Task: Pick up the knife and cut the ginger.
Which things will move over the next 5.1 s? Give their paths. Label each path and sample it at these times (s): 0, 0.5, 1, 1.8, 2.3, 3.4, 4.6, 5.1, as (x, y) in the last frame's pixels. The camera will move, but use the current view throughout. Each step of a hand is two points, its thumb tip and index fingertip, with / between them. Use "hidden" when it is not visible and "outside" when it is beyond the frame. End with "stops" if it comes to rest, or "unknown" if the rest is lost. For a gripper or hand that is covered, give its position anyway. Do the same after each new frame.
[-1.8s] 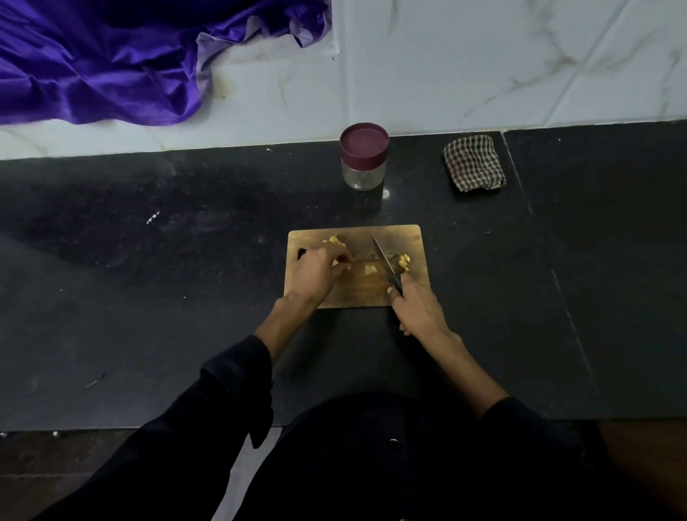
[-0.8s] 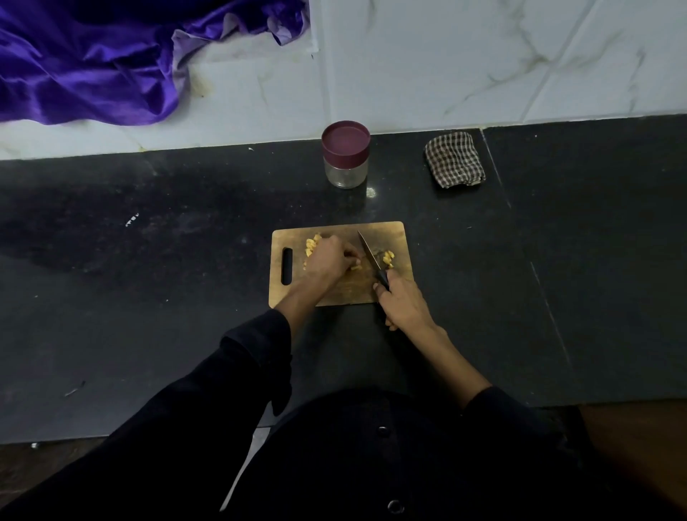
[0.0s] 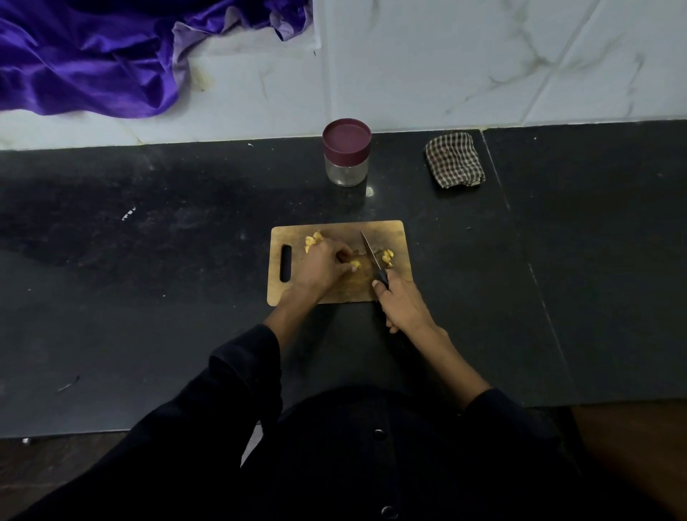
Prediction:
black-handled knife: (376, 260) (374, 260) (364, 266) (365, 270) (379, 275) (365, 282) (364, 280) (377, 275)
right hand: (375, 281)/(379, 283) (375, 283)/(380, 285) (364, 284)/(371, 294) (366, 292)/(373, 294) (378, 295)/(382, 301) (367, 308)/(374, 311) (362, 304)/(370, 308) (374, 299)/(380, 305)

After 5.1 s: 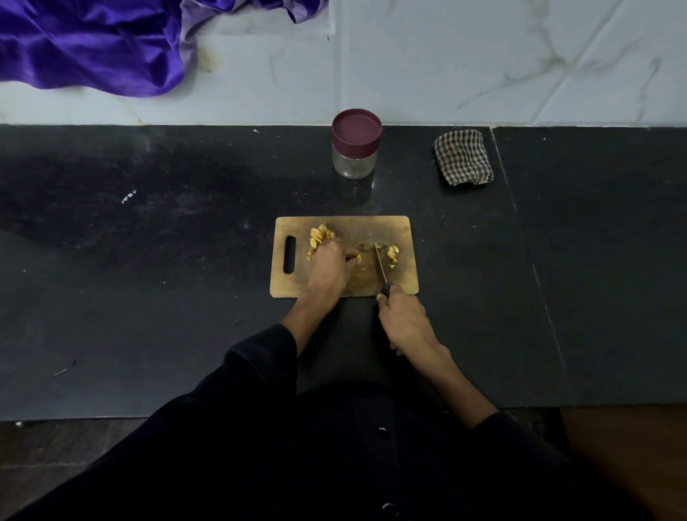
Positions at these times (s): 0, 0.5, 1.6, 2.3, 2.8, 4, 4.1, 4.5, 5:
black-handled knife: (382, 271) (369, 272) (381, 272) (365, 273) (368, 272) (364, 272) (364, 271) (366, 271) (377, 267)
right hand: (378, 294)/(384, 301) (368, 295)/(374, 305) (378, 293)/(384, 302) (362, 297)/(368, 304) (367, 297)/(373, 303) (363, 291)/(369, 300) (364, 292)/(370, 300) (365, 293)/(371, 299) (377, 289)/(382, 299)

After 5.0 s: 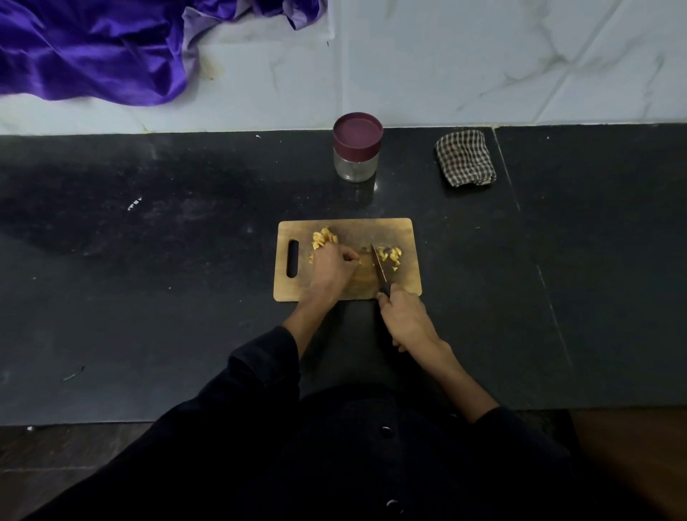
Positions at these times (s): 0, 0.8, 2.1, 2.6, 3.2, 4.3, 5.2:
black-handled knife: (380, 270) (389, 273) (381, 275) (382, 275) (381, 274) (371, 241) (371, 243)
small stack of ginger slices: hidden hidden hidden hidden (361, 257) (357, 271) (357, 267)
left hand: (352, 260)/(356, 255) (344, 274)/(347, 266) (323, 254)/(327, 250) (327, 255)/(323, 254) (349, 266)/(359, 255) (348, 273)/(353, 263) (340, 269)/(345, 260)
right hand: (380, 292)/(385, 302) (386, 293)/(391, 297) (383, 296)/(388, 302) (382, 296)/(387, 302) (383, 296)/(388, 301) (366, 264)/(371, 263) (370, 268)/(369, 272)

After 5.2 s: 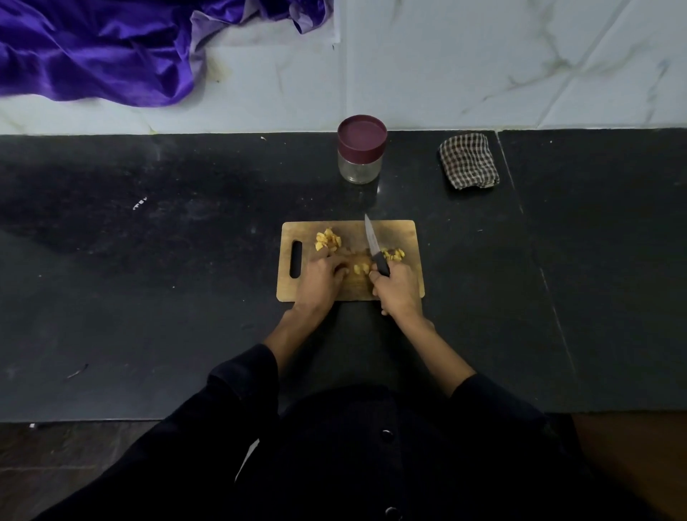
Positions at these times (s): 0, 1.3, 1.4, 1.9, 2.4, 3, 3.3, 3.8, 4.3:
black-handled knife: (375, 245) (386, 247) (386, 247) (386, 248) (368, 264) (366, 270) (366, 272) (376, 272) (367, 274)
left hand: (343, 271)/(349, 261) (359, 259)/(363, 257) (360, 258)/(364, 256) (356, 260)/(360, 255) (354, 262)/(357, 261) stops
right hand: (373, 270)/(372, 274) (382, 268)/(381, 277) (382, 268)/(380, 277) (382, 268)/(380, 278) (369, 291)/(373, 294) (368, 296)/(373, 298) (371, 304)/(374, 298) (377, 300)/(381, 302) (367, 301)/(373, 305)

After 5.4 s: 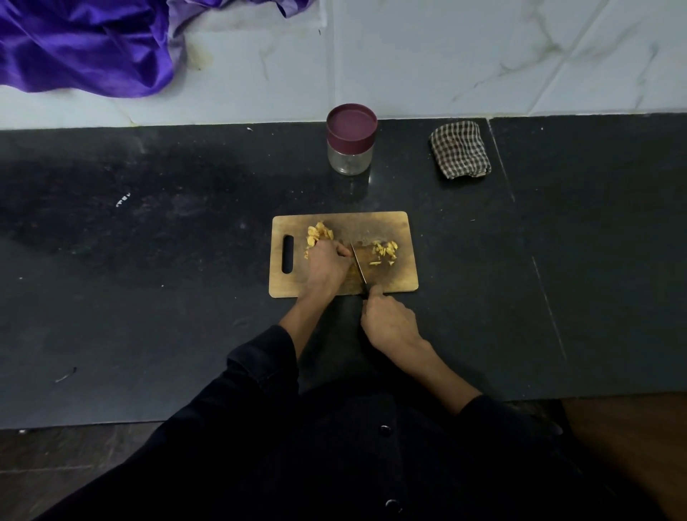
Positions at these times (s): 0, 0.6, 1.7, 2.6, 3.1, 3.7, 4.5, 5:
black-handled knife: (360, 271) (360, 273) (370, 254) (374, 253) (374, 252) (368, 264) (362, 264) (363, 265)
small stack of ginger slices: hidden hidden hidden (313, 240) (354, 257) stops
left hand: (347, 257)/(350, 255) (339, 262)/(345, 257) (317, 244)/(316, 237) (316, 242)/(314, 234) (351, 253)/(352, 245) stops
right hand: (368, 300)/(371, 297) (365, 298)/(370, 298) (370, 275)/(376, 279) (373, 274)/(378, 277) (375, 275)/(379, 278) (368, 287)/(373, 292) (361, 288)/(367, 293) (361, 288)/(368, 293)

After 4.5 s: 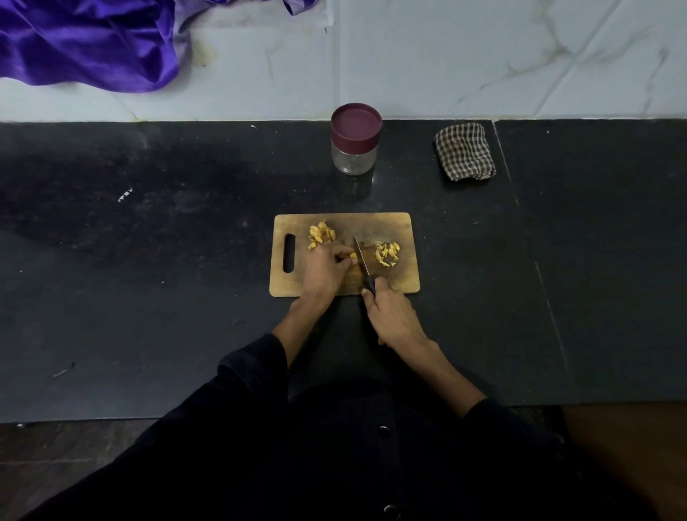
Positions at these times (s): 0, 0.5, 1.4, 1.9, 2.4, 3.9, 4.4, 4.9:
black-handled knife: (364, 265) (365, 266) (370, 278) (366, 271) (364, 270) (363, 269) (373, 271) (365, 272)
right hand: (362, 289)/(368, 294) (362, 289)/(369, 294) (374, 301)/(379, 304) (364, 293)/(371, 301) (366, 293)/(372, 300) (364, 293)/(369, 298) (374, 297)/(378, 297) (364, 295)/(370, 302)

